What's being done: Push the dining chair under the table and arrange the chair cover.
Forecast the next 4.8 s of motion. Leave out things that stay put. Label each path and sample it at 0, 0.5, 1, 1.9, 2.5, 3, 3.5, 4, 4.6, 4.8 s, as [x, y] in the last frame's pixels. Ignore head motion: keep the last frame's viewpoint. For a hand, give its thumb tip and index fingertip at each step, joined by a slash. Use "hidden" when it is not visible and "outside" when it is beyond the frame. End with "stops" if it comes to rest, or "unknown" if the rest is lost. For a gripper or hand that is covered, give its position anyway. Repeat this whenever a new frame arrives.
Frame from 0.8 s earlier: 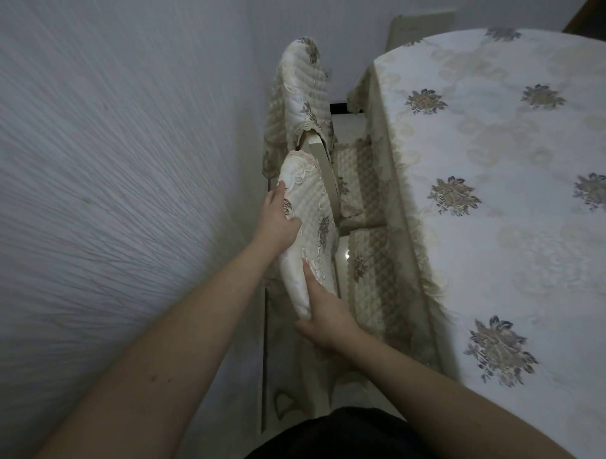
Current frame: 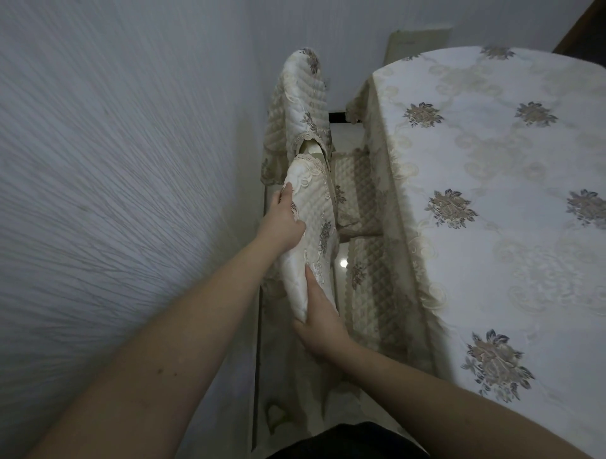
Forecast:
dining chair with cream quilted cover: [318, 244] [321, 249] [320, 245] [325, 254] [349, 292] stops
left hand: [299, 220]/[286, 183] [305, 226]/[290, 188] [304, 223]/[289, 186] [301, 212]/[291, 192] [345, 340]/[335, 308] outside/[513, 429] outside outside outside outside
right hand: [293, 314]/[307, 262] [305, 325]/[313, 269] [301, 322]/[313, 266] [313, 318]/[322, 277] [399, 385]/[407, 343] outside outside outside outside outside

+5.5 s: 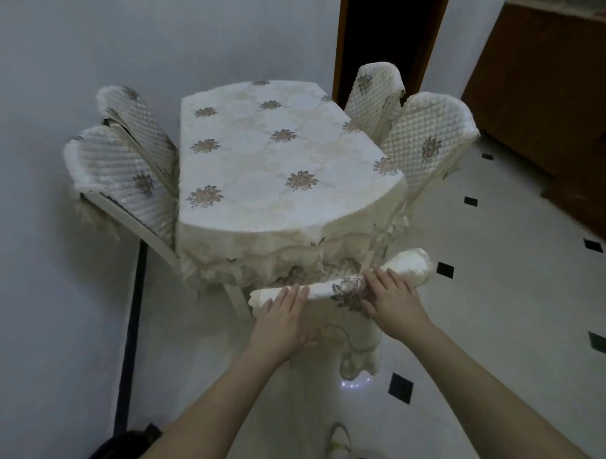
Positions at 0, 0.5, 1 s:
left hand: [313, 329]/[305, 284] [302, 312]/[296, 286] [307, 304]/[306, 289]
right hand: [361, 295]/[367, 266] [393, 279]/[387, 263] [397, 270]/[394, 258]

